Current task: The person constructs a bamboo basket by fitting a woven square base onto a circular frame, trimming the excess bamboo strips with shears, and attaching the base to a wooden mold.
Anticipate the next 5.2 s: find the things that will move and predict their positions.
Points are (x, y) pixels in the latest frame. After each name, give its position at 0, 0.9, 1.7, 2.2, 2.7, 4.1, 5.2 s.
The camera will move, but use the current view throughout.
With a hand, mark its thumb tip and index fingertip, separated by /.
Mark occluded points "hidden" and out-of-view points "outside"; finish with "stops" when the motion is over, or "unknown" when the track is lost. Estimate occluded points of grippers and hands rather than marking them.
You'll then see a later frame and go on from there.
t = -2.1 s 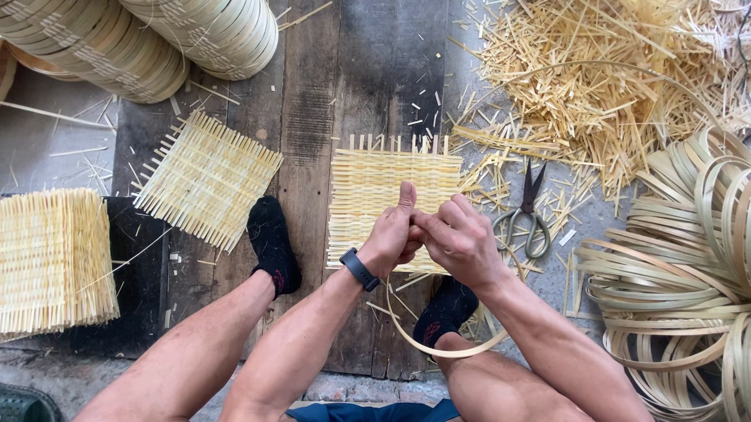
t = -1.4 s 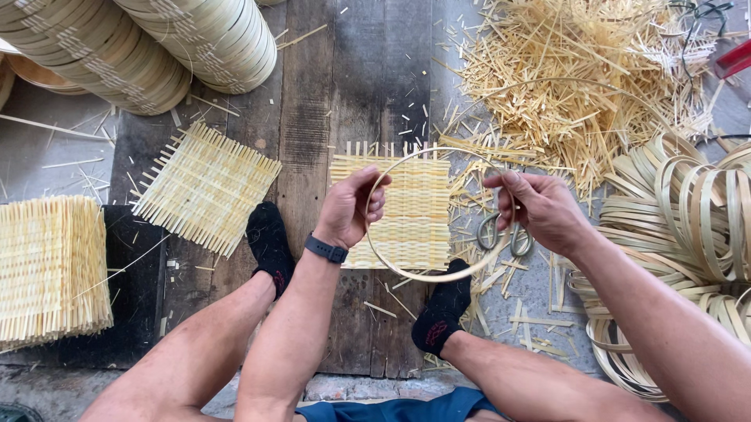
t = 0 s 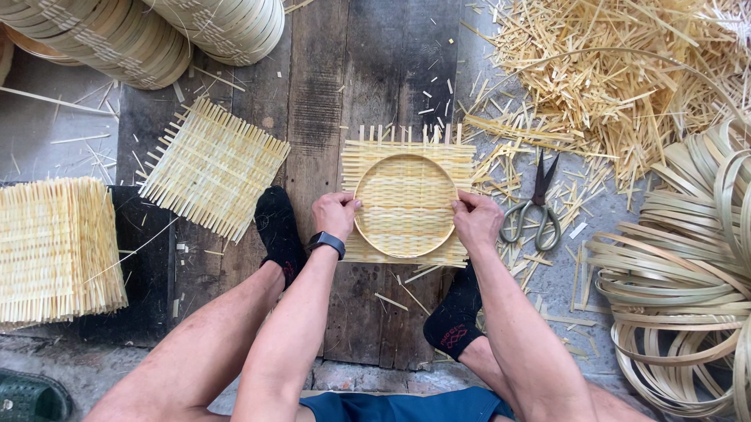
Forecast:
bamboo hoop: (406, 206) (405, 205) (411, 204) (411, 202) (411, 207) (414, 204) (402, 190)
woven bamboo mat: (406, 199) (406, 199) (411, 199) (410, 200) (411, 206) (414, 204) (404, 184)
metal shears: (536, 205) (536, 205) (536, 205) (536, 205) (536, 205) (536, 205) (529, 220)
left hand: (357, 201)/(352, 194) (357, 201)/(350, 193) (417, 163)/(410, 147) (410, 156)/(406, 157) (408, 153)/(397, 164) (373, 162)/(361, 152) (420, 217)/(429, 165)
right hand: (454, 202)/(460, 191) (453, 204)/(459, 196) (378, 264)/(381, 216) (419, 181)/(415, 167) (419, 156)/(418, 153) (418, 137)/(440, 121) (519, 247)/(524, 243)

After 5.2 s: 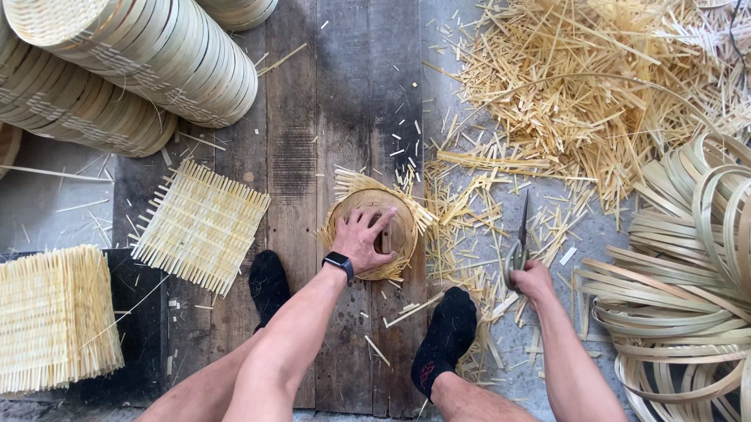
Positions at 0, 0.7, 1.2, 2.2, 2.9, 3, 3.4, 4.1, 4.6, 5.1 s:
bamboo hoop: (371, 232) (375, 249) (376, 253) (377, 270) (375, 256) (376, 244) (373, 248) (384, 249) (390, 250) (392, 256)
woven bamboo mat: (373, 225) (380, 249) (379, 253) (375, 270) (375, 260) (379, 244) (378, 246) (386, 249) stops
metal shears: (520, 246) (471, 259) (462, 258) (452, 249) (474, 267) (474, 281) (478, 307) (448, 249) (457, 249) (468, 255)
round wooden mold: (371, 232) (376, 249) (377, 253) (378, 270) (376, 255) (378, 244) (375, 247) (385, 248) (391, 250) (393, 257)
left hand: (392, 257)/(395, 206) (393, 276)/(375, 224) (380, 283)/(390, 231) (369, 276)/(396, 266) (371, 270)/(389, 240) (383, 271)/(375, 229) (396, 254)/(357, 244) (420, 254)/(363, 231) (416, 271)/(382, 224) (407, 286)/(397, 231)
right hand: (511, 276)/(517, 270) (430, 272)/(439, 273) (447, 277)/(462, 285) (436, 265)/(443, 272) (463, 284)/(482, 293) (466, 296)/(489, 296) (472, 320)/(494, 307) (449, 261)/(474, 255) (459, 261)/(482, 255) (479, 261)/(491, 265)

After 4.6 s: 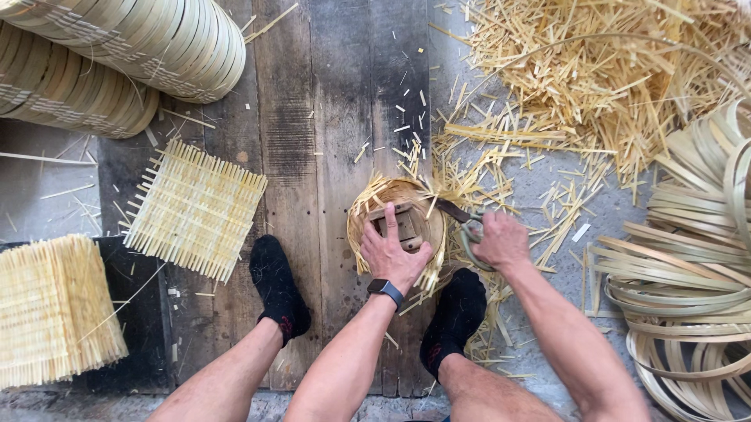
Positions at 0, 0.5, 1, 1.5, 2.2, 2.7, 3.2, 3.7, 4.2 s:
bamboo hoop: (397, 226) (399, 233) (403, 239) (405, 244) (411, 249) (404, 245) (400, 245) stops
woven bamboo mat: (397, 226) (394, 228) (401, 233) (403, 241) (405, 245) (401, 242) (399, 239) (399, 242) (398, 245)
round wooden mold: (398, 226) (400, 233) (404, 239) (405, 244) (411, 249) (404, 245) (400, 244) stops
left hand: (425, 247)/(388, 200) (415, 263)/(403, 206) (405, 275)/(426, 224) (435, 260)/(414, 210) (431, 274)/(438, 237) (410, 274)/(430, 258) (420, 263)/(390, 209) (405, 274)/(404, 213) (428, 261)/(400, 208)
right hand: (469, 234)/(492, 227) (489, 233)/(501, 236) (473, 231)/(494, 227) (472, 229)/(495, 224) (471, 245)/(496, 234) (469, 235)/(493, 225) (471, 236)/(492, 228) (484, 226)/(492, 222) (481, 233)/(497, 225)

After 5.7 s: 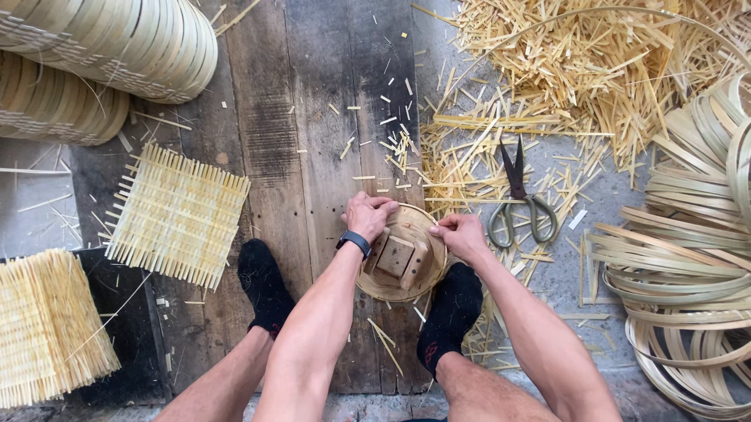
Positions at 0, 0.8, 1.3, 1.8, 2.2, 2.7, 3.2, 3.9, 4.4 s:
bamboo hoop: (399, 252) (395, 260) (385, 240) (389, 246) (386, 247) (349, 246) outside stops
woven bamboo mat: (399, 252) (395, 260) (385, 240) (389, 246) (386, 247) (349, 246) outside stops
round wooden mold: (399, 253) (400, 252) (391, 231) (409, 244) (405, 246) (457, 249) (446, 259) (378, 231) (376, 225)
left hand: (397, 205)/(390, 200) (356, 247)/(351, 244) (367, 265)/(372, 261) (389, 264)/(375, 239) (362, 234)/(370, 224) (324, 261)/(327, 262) (380, 191)/(381, 205) (228, 238)/(191, 220) (214, 221)/(213, 216)
right hand: (431, 229)/(438, 227) (443, 249)/(445, 247) (429, 250)/(424, 257) (418, 248)/(417, 232) (406, 256)/(416, 234) (481, 266)/(463, 237) (471, 273)/(460, 243) (414, 249)/(409, 243) (419, 247)/(412, 245)

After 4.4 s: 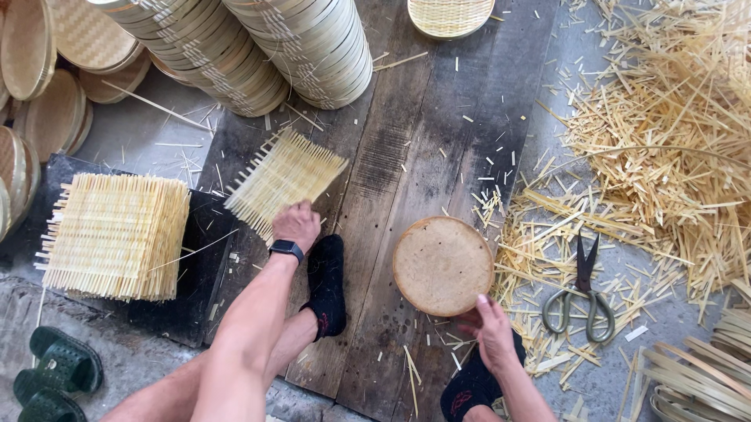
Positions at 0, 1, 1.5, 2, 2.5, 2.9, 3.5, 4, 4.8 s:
woven bamboo mat: (285, 185) (443, 263) (463, 260) stops
bamboo hoop: hidden hidden hidden hidden (576, 337) (527, 371) (530, 289) (518, 298) (500, 248)
left hand: (308, 211)/(307, 207) (397, 259)/(392, 247) (368, 226)/(349, 216) (416, 222)/(403, 206) (528, 264)/(537, 277) (515, 229)/(505, 293) (454, 212)/(460, 232) (458, 213)/(462, 237) (424, 208)/(430, 237)
right hand: (478, 299)/(468, 297) (490, 283)/(499, 275) outside unknown

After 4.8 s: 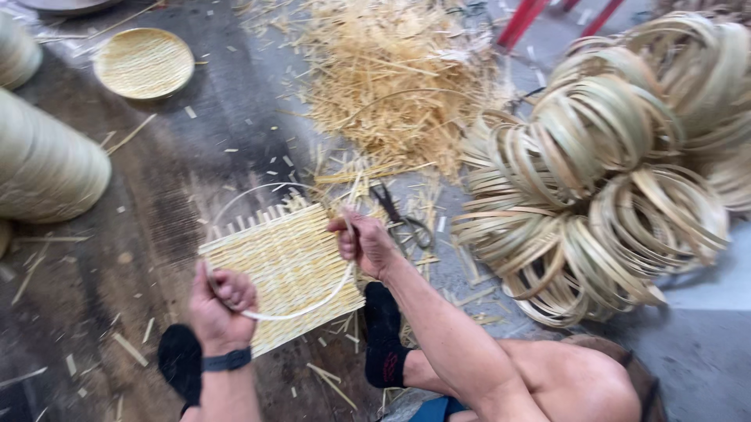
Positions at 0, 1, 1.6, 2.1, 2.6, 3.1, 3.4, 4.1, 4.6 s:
woven bamboo mat: (282, 277) (282, 277) (282, 277) (282, 277) (282, 277) (285, 271) (284, 277) (258, 286) (267, 285)
bamboo hoop: (282, 251) (288, 284) (291, 282) (292, 280) (288, 283) (296, 282) (292, 284) (259, 288) (267, 285)
metal shears: (395, 219) (395, 219) (395, 219) (395, 219) (395, 219) (395, 219) (395, 219) (395, 219) (388, 234)
left hand: (199, 265)/(220, 283) (242, 303)/(231, 294) (244, 302)/(234, 301) (244, 300)/(236, 299) (245, 283)/(233, 281) (271, 242)/(271, 242) (270, 239)/(268, 238) (262, 261)/(246, 251) (288, 334)/(273, 313)
right hand: (350, 207)/(342, 231) (325, 260)/(328, 252) (324, 258)/(330, 253) (327, 258)/(332, 252) (306, 281)/(307, 254) (286, 334)/(268, 305) (281, 244)/(273, 230) (350, 204)/(357, 208) (392, 265)/(404, 243)

